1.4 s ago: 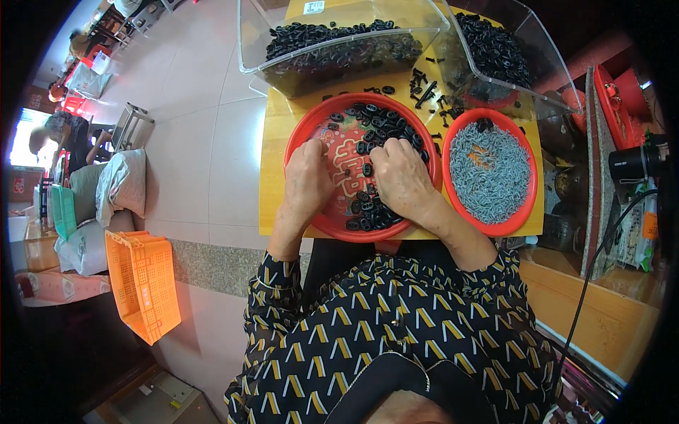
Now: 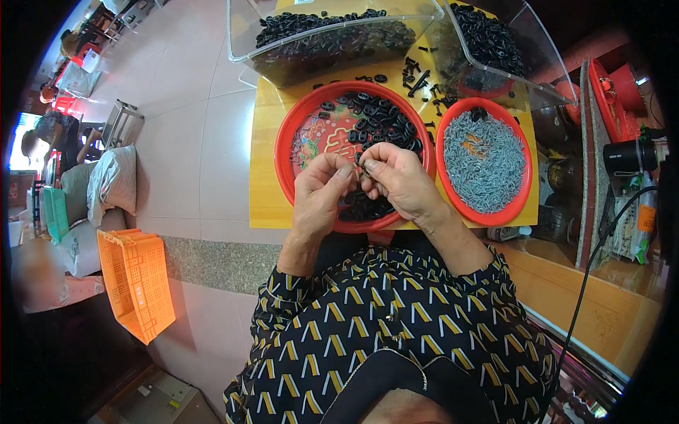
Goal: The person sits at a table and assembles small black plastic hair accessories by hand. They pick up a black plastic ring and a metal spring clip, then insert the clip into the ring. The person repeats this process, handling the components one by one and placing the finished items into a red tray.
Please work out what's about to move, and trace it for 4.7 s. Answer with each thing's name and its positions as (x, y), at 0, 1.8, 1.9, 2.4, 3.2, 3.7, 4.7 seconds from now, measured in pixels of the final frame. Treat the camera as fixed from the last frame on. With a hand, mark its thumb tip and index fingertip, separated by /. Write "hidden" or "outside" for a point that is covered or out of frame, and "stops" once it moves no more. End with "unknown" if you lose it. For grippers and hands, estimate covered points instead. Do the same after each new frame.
small black plastic piece: (362, 163) (362, 174) (362, 174) (365, 176) (404, 156) (380, 166) (372, 173)
black oval plastic ring: hidden hidden hidden hidden hidden (360, 164) (343, 177)
tiny metal spring clip: (354, 166) (356, 174) (356, 174) (361, 177) (369, 171) (374, 168) (365, 176)
left hand: (350, 168)/(350, 169) (348, 177)/(342, 156) (348, 177)/(342, 155) (355, 178)/(349, 162) (357, 163)/(355, 154) (357, 163)/(358, 151) (345, 184)/(346, 163)
right hand: (367, 163)/(358, 164) (367, 180)/(367, 173) (367, 180)/(368, 173) (367, 182)/(368, 177) (408, 161)/(404, 153) (388, 168)/(381, 160) (378, 174)/(373, 169)

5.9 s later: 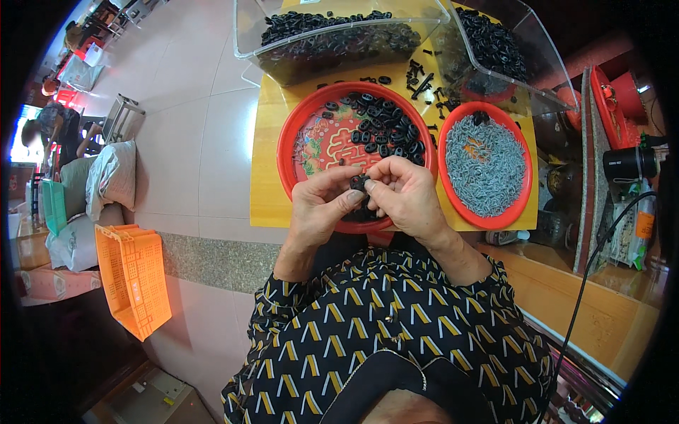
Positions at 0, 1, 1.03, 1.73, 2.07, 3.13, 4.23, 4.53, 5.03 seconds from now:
left hand: (358, 194)/(358, 170) (361, 200)/(363, 178) (361, 199)/(363, 177) (358, 193)/(356, 165) (358, 194)/(357, 166) (369, 199)/(366, 167) (335, 147)/(332, 140) (338, 159)/(338, 152) (340, 172)/(341, 165)
right hand: (368, 183)/(366, 178) (370, 193)/(368, 191) (369, 192)/(367, 191) (374, 184)/(367, 181) (369, 184)/(364, 183) (365, 182)/(368, 185) (380, 174)/(378, 167) (385, 169)/(382, 163) (366, 175)/(366, 175)

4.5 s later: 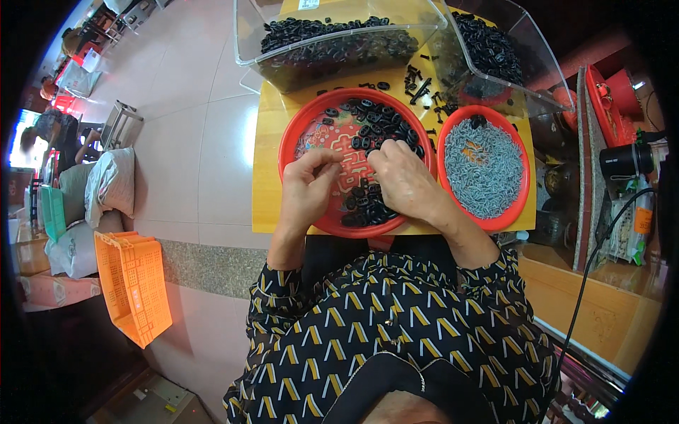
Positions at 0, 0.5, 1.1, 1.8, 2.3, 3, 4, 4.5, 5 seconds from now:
small black plastic piece: hidden (363, 181) (363, 182) (366, 181) (388, 170) (395, 166) (379, 157) (379, 171) (372, 176)
tiny metal spring clip: hidden (352, 173) (359, 178) (363, 180) hidden hidden hidden (373, 174) (367, 178)
left hand: (338, 165)/(338, 158) (341, 178)/(342, 171) (348, 178)/(342, 166) (360, 181)/(355, 172) (347, 168)/(345, 159) (352, 146)/(353, 137) (352, 174)/(348, 160) (353, 185)/(350, 164) (347, 186)/(351, 164)
right hand: (385, 174)/(381, 168) (367, 180)/(366, 181) (365, 185)/(367, 182) (369, 182)/(366, 182) (389, 174)/(390, 172) (399, 170)/(395, 163) (385, 160)/(387, 160) (379, 173)/(380, 166) (374, 179)/(372, 169)

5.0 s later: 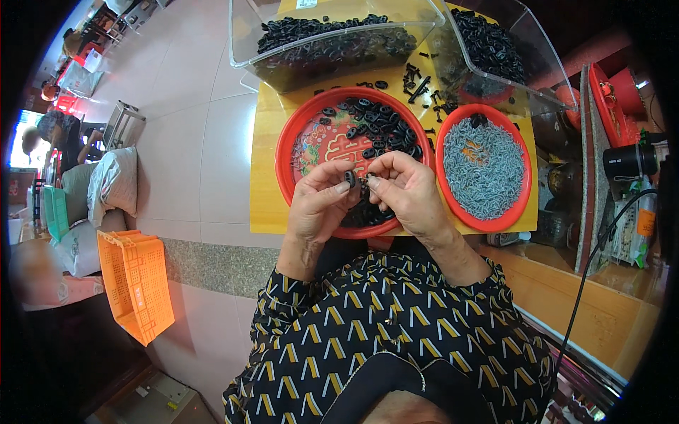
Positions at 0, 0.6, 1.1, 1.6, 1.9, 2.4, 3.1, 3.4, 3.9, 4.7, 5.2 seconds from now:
small black plastic piece: (370, 176) (373, 176) (373, 180) (373, 181) (373, 182) (369, 184) (367, 192) (370, 194) (367, 194) (361, 187) (360, 187)
black oval plastic ring: (350, 178) (356, 180) (355, 184) (356, 184) (358, 185) (360, 187) (362, 192) (365, 194) (362, 194) (358, 187) (357, 187)
left hand: (345, 186)/(349, 164) (352, 186)/(355, 165) (354, 191)/(357, 169) (356, 190)/(358, 168) (356, 194)/(359, 173) (361, 195)/(365, 173) (358, 198)/(363, 176) (361, 198)/(368, 180) (359, 199)/(366, 181) (355, 196)/(357, 172) (354, 196)/(355, 172)
right hand: (371, 179)/(370, 169) (373, 180)/(372, 169) (373, 184)/(371, 174) (376, 185)/(372, 178) (374, 187)/(372, 178) (370, 189)/(369, 180) (375, 192)/(369, 185) (378, 193)/(369, 187) (374, 192)/(370, 190) (377, 180)/(365, 184) (368, 189)/(364, 191)

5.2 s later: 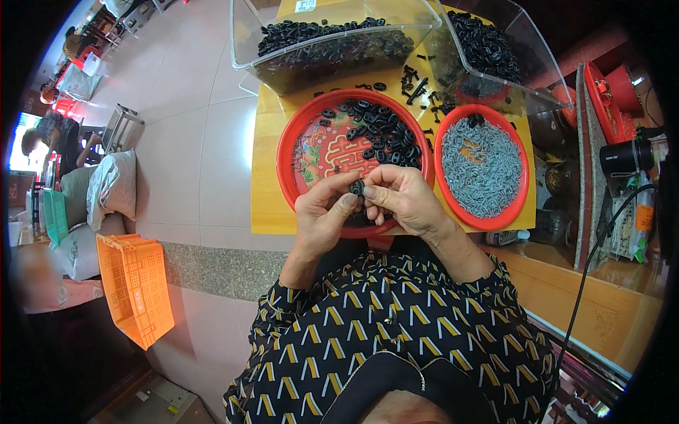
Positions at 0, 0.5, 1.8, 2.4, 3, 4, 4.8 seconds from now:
small black plastic piece: hidden hidden hidden hidden (364, 180) (337, 183) (341, 179)
left hand: (354, 196)/(355, 173) (356, 194)/(355, 172) (283, 169)/(283, 160) (312, 155)/(311, 142) (322, 153)/(323, 146) (334, 191)/(331, 187) (339, 183)/(337, 183)
right hand: (368, 189)/(364, 191) (367, 187)/(363, 189) (377, 139)/(377, 133) (379, 152)/(379, 147) (370, 178)/(367, 169) (341, 188)/(339, 197) (349, 181)/(348, 182)

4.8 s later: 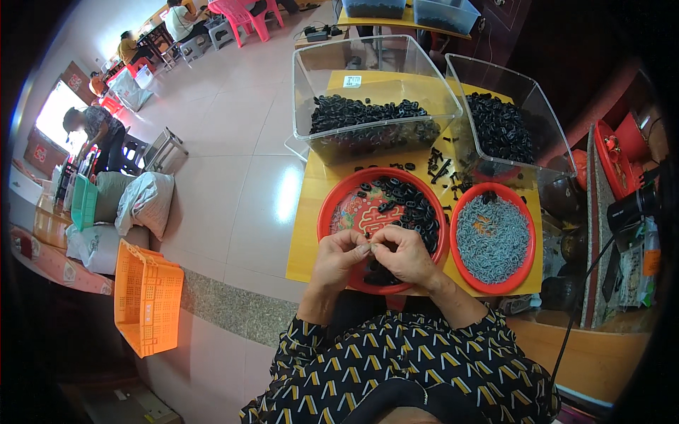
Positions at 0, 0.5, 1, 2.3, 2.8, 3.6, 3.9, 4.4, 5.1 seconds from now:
small black plastic piece: (370, 243) (367, 243) (375, 249) (380, 233) (387, 249) (386, 249) (387, 249) (400, 245) (411, 244)
tiny metal spring clip: hidden hidden hidden (364, 234) (376, 245) (382, 251) (385, 255) (395, 247) hidden
left hand: (369, 246)/(367, 246) (366, 244)/(364, 243) (370, 243)/(367, 244) (358, 233)/(355, 225) (371, 245)/(366, 237) (378, 252)/(373, 244) (382, 255)/(379, 249) (373, 242)/(377, 235) (382, 220)/(384, 207)
right hand: (377, 245)/(376, 246) (372, 245)/(369, 253) (377, 240)/(376, 249) (383, 234)/(379, 232) (389, 256)/(388, 251) (388, 256)/(388, 255) (388, 259)/(387, 258) (403, 247)/(400, 245) (413, 245)/(411, 245)

